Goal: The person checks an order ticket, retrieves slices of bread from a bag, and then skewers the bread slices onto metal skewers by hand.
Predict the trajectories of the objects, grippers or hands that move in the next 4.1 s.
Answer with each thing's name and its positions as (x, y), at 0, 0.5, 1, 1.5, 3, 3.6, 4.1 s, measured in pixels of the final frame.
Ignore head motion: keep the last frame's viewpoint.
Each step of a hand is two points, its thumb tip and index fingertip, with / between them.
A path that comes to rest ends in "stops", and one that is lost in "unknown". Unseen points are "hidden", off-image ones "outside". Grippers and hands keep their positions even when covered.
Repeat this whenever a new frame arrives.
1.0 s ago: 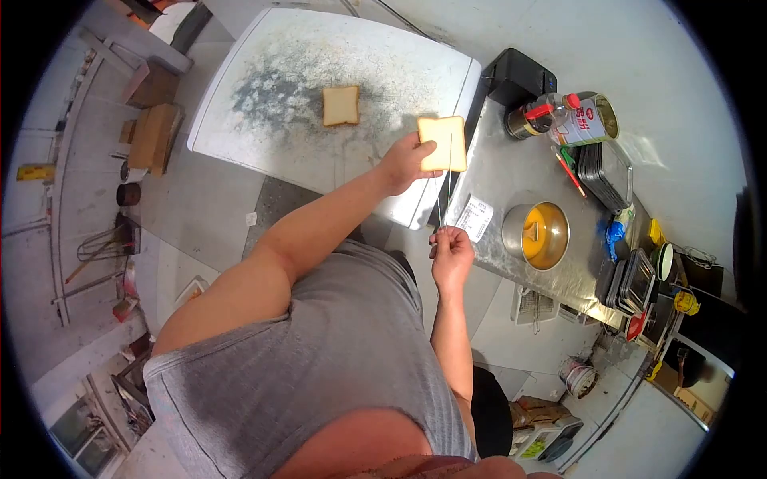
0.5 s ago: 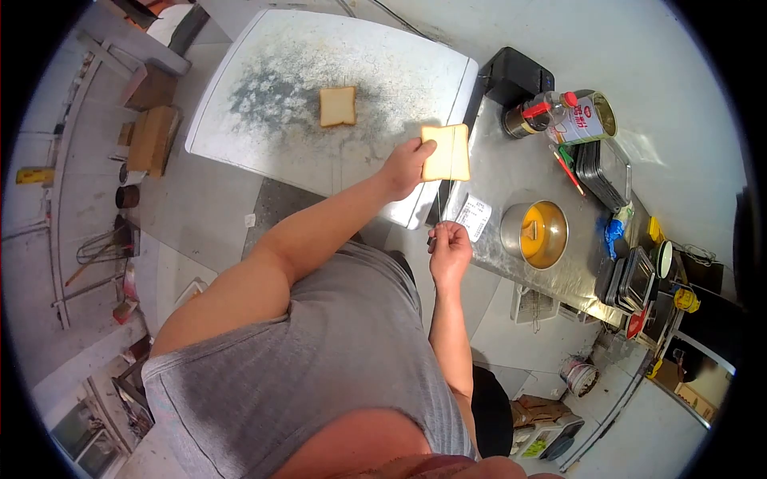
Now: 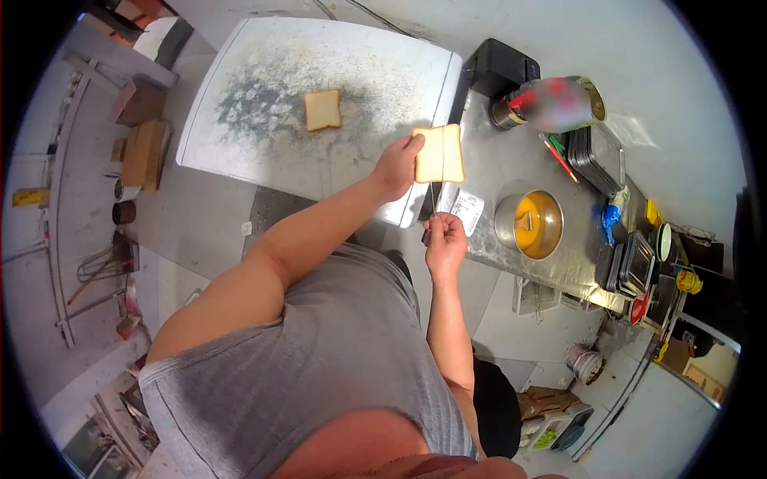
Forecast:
slice of white bread: (439, 153) (460, 187) (503, 232) (501, 243) (513, 233) (512, 209) (510, 196)
thin metal skewers: (437, 195) (464, 219) (492, 263) (481, 290) hidden hidden hidden
left hand: (419, 135)/(432, 141) (460, 171)/(472, 176) (506, 226)/(509, 227) (506, 238)/(511, 237) (519, 231)/(515, 232) (518, 207)/(516, 208) (516, 196)/(515, 196)
right hand: (436, 218)/(434, 219) (457, 232)/(454, 231) (480, 275)/(479, 272) (478, 306)/(476, 303) (443, 382)/(429, 339) (356, 360)/(376, 316) (429, 318)/(438, 275)

